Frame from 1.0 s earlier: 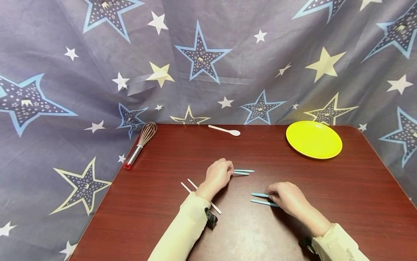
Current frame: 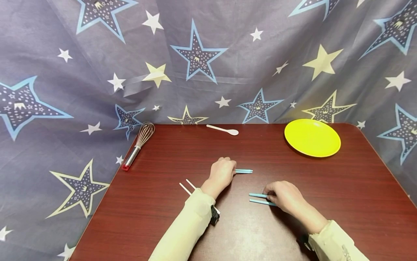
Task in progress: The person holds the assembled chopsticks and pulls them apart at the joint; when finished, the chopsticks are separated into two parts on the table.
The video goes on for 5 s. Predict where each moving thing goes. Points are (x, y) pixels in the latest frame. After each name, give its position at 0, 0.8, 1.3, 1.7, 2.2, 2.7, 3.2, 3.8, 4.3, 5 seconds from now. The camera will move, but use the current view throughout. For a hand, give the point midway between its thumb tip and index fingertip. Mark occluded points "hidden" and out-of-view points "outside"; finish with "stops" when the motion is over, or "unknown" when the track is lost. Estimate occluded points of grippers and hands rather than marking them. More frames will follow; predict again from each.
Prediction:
left hand: (229, 172) (229, 172) (229, 172) (229, 171) (230, 171) (230, 170) (225, 172) (220, 177) (210, 180) (196, 185)

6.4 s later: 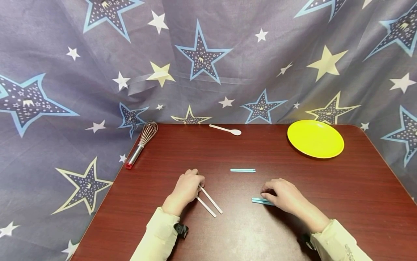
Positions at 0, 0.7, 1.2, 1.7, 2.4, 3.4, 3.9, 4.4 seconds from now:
white chopstick tip half: (199, 186) (203, 188) (206, 185) (205, 180) (217, 184) (234, 188) (236, 188) (238, 189)
white chopstick handle half: (213, 202) (220, 194) (221, 186) (222, 183) (236, 187) (251, 190) stops
left hand: (196, 187) (197, 187) (196, 183) (195, 180) (205, 183) (226, 186) (230, 187) (234, 188)
right hand: (257, 193) (258, 194) (258, 194) (258, 194) (256, 187) (248, 187) stops

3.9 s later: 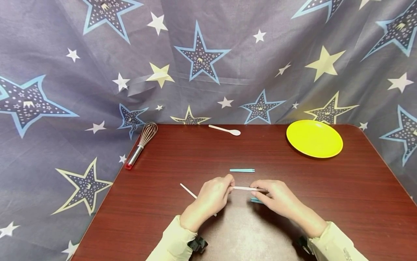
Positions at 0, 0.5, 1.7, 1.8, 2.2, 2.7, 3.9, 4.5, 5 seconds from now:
white chopstick tip half: (235, 188) (237, 189) (243, 192) (244, 193) (244, 195) stops
left hand: (229, 186) (233, 188) (242, 193) (243, 193) (242, 196) stops
right hand: (246, 190) (246, 190) (247, 196) (247, 196) (247, 197) stops

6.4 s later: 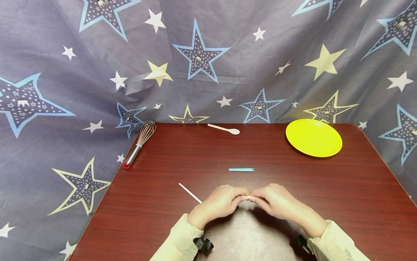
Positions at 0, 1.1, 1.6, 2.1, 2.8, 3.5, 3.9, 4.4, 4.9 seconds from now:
white chopstick tip half: (244, 197) (244, 197) (244, 194) (237, 184) (234, 180) (232, 178) stops
white chopstick handle half: (251, 197) (251, 197) (252, 194) (258, 191) (264, 187) (268, 183) stops
left hand: (243, 198) (242, 198) (243, 195) (235, 185) (230, 183) (226, 179) (227, 178) (224, 177) (222, 177)
right hand: (249, 201) (248, 201) (250, 198) (252, 192) (257, 188) (264, 182) stops

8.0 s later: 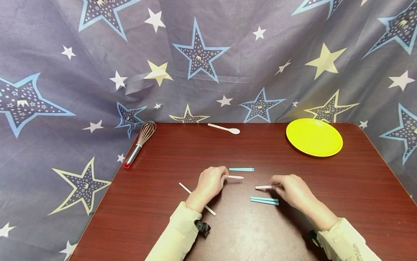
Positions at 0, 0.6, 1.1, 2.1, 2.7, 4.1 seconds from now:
white chopstick tip half: (233, 177) (235, 175) (238, 173) (240, 173) stops
white chopstick handle half: (268, 187) (266, 189) (264, 190) (263, 192) stops
left hand: (223, 176) (226, 174) (228, 172) stops
right hand: (267, 186) (265, 187) (263, 189) (263, 193) stops

